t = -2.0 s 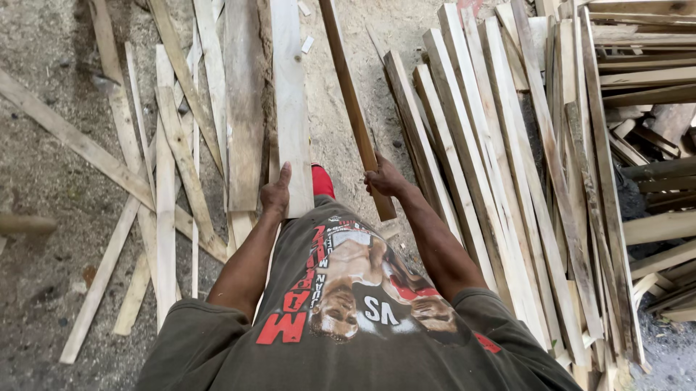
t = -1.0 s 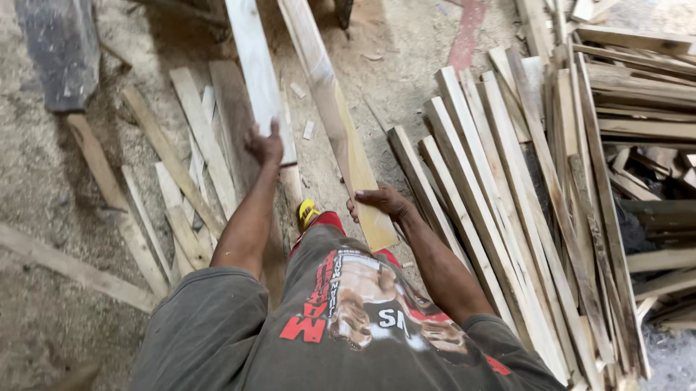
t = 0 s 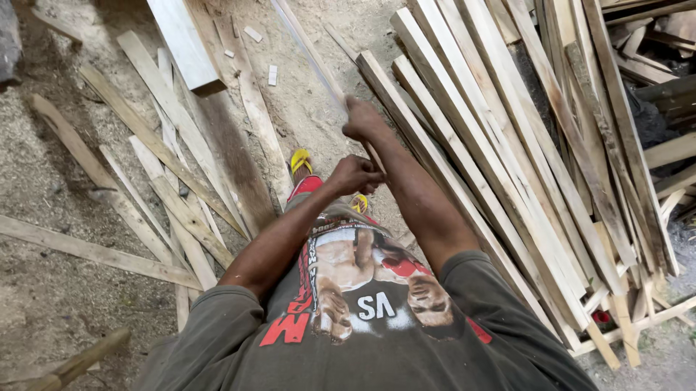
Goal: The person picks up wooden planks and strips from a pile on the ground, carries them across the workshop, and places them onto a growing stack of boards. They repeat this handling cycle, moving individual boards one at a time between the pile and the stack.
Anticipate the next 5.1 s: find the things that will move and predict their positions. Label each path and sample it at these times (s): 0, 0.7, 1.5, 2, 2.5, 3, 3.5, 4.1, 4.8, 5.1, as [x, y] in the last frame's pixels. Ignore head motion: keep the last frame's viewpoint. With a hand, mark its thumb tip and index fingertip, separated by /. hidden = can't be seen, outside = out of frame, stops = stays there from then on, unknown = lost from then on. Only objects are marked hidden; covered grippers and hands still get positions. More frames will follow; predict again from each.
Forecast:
long thin tan wooden strip: [324, 76] [300, 23] [361, 21] [464, 12] outside outside outside outside outside outside
left hand: [374, 173]/[374, 174] [336, 52]/[337, 66] [380, 42]/[382, 46] [462, 18]/[456, 21] [451, 8]/[455, 5] outside outside outside outside outside
right hand: [352, 126]/[348, 108] [360, 145]/[377, 116] [427, 126]/[433, 120] [506, 68]/[502, 65] [454, 65]/[471, 61] outside outside outside outside outside

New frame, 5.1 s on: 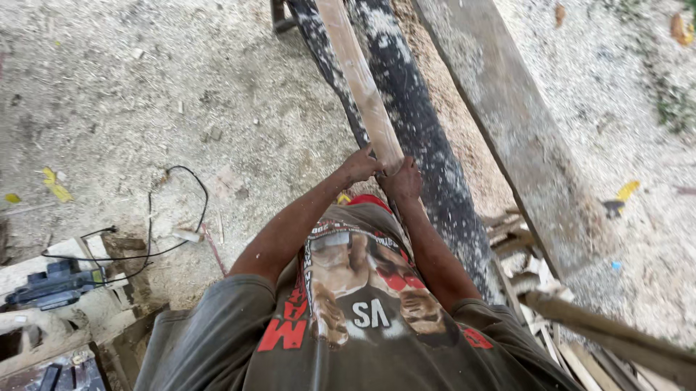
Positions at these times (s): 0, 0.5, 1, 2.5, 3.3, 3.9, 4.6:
long thin tan wooden strip: [372, 114] [369, 90] outside hidden hidden hidden hidden
left hand: [381, 168]/[370, 141] [352, 135]/[339, 127] [214, 129]/[219, 130] outside outside outside outside
right hand: [377, 176]/[406, 163] [352, 138]/[376, 118] [243, 118]/[241, 110] outside outside outside outside

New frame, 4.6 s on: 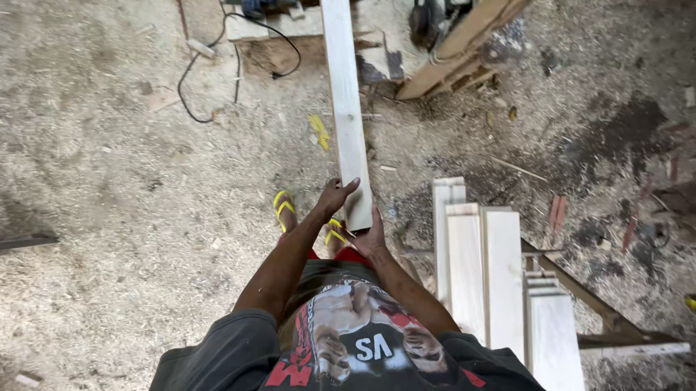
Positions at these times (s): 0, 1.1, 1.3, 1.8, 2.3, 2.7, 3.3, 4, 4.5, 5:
thick pale wooden plank: [346, 111] [350, 241] [355, 251] [357, 245] [361, 244] [361, 241] [358, 236] [353, 234] [353, 230] [351, 228]
left hand: [357, 180]/[340, 181] [361, 291]/[358, 281] [365, 299]/[362, 289] [373, 306]/[372, 299] [376, 297]/[372, 289] [373, 295]/[371, 286] [372, 295]/[369, 289] [365, 285]/[362, 281] [364, 279]/[361, 276] [362, 272]/[358, 271]
right hand: [377, 204]/[355, 203] [381, 320]/[363, 315] [386, 328]/[370, 322] [389, 337]/[368, 332] [385, 362]/[383, 326] [389, 324]/[371, 320] [391, 323]/[371, 323] [379, 315]/[363, 309] [380, 308]/[360, 307] [375, 307]/[361, 298]

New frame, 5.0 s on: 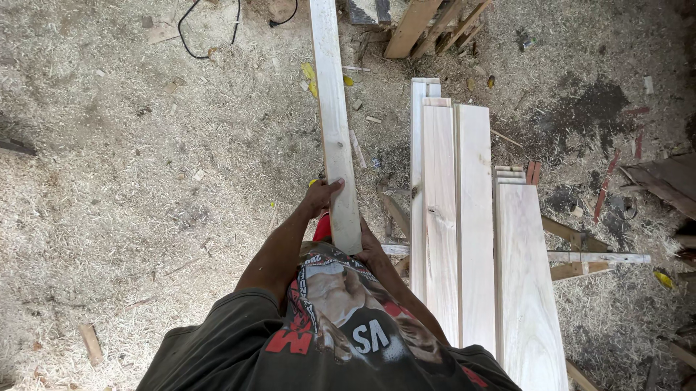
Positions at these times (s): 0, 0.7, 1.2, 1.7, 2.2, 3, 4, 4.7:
thick pale wooden plank: [334, 125] [333, 119] [332, 113] [332, 106] [331, 100] [329, 87] [327, 67] [326, 60]
left hand: [342, 179]/[339, 186] [341, 172]/[335, 178] [340, 167]/[333, 174] [340, 160]/[331, 167] [339, 154]/[328, 160] [337, 140]/[326, 148] [335, 124]/[323, 133] [332, 117]/[320, 127]
right hand: [353, 211]/[340, 206] [354, 200]/[333, 204] [353, 195]/[332, 197] [351, 188]/[333, 189] [352, 181]/[330, 187] [348, 169]/[326, 175] [345, 149]/[321, 157] [343, 139]/[322, 147]

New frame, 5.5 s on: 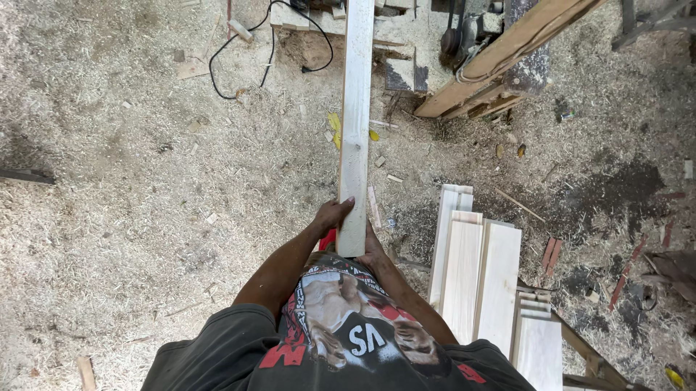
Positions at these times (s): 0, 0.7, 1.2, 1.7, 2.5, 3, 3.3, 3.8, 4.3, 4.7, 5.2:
thick pale wooden plank: [356, 126] [357, 120] [357, 112] [357, 106] [360, 88] [360, 74] [360, 68] [361, 57] [360, 45] [361, 37] [361, 31]
left hand: [355, 198]/[350, 210] [356, 187]/[352, 204] [354, 192]/[347, 195] [355, 183]/[353, 199] [358, 167]/[353, 183] [357, 156]/[354, 173] [356, 153]/[353, 168] [357, 142]/[353, 161] [357, 133]/[353, 151] [356, 126]/[352, 144] [357, 118]/[353, 136]
right hand: [361, 209]/[338, 216] [365, 202]/[341, 213] [365, 205]/[340, 217] [366, 196]/[340, 208] [369, 178]/[343, 192] [369, 166]/[343, 181] [368, 161]/[342, 176] [369, 151]/[343, 164] [368, 142]/[343, 156] [367, 132]/[342, 146] [368, 128]/[344, 143]

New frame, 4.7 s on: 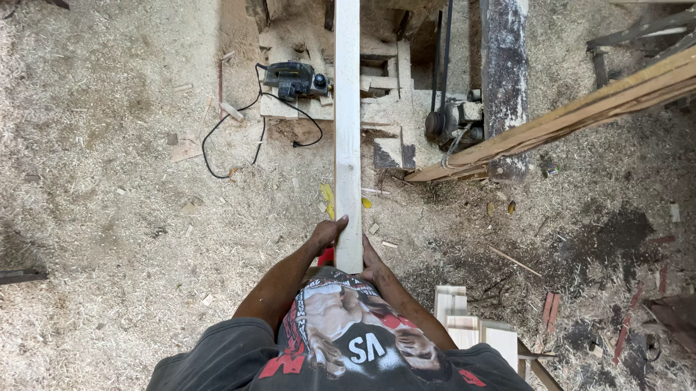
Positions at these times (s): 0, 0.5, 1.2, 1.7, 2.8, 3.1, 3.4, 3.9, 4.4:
thick pale wooden plank: [348, 134] [347, 127] [347, 130] [347, 122] [347, 96] [347, 90] [347, 86] [346, 75] [346, 65]
left hand: [348, 216]/[345, 230] [348, 209]/[345, 223] [347, 209]/[347, 223] [346, 199]/[347, 211] [345, 174]/[345, 190] [345, 170]/[343, 186] [345, 166]/[344, 181] [344, 156]/[341, 172] [344, 146]/[343, 162]
right hand: [358, 225]/[335, 239] [360, 219]/[337, 234] [359, 219]/[337, 234] [357, 208]/[336, 221] [358, 182]/[334, 197] [358, 178]/[334, 192] [355, 173]/[333, 187] [355, 164]/[333, 179] [357, 154]/[333, 171]

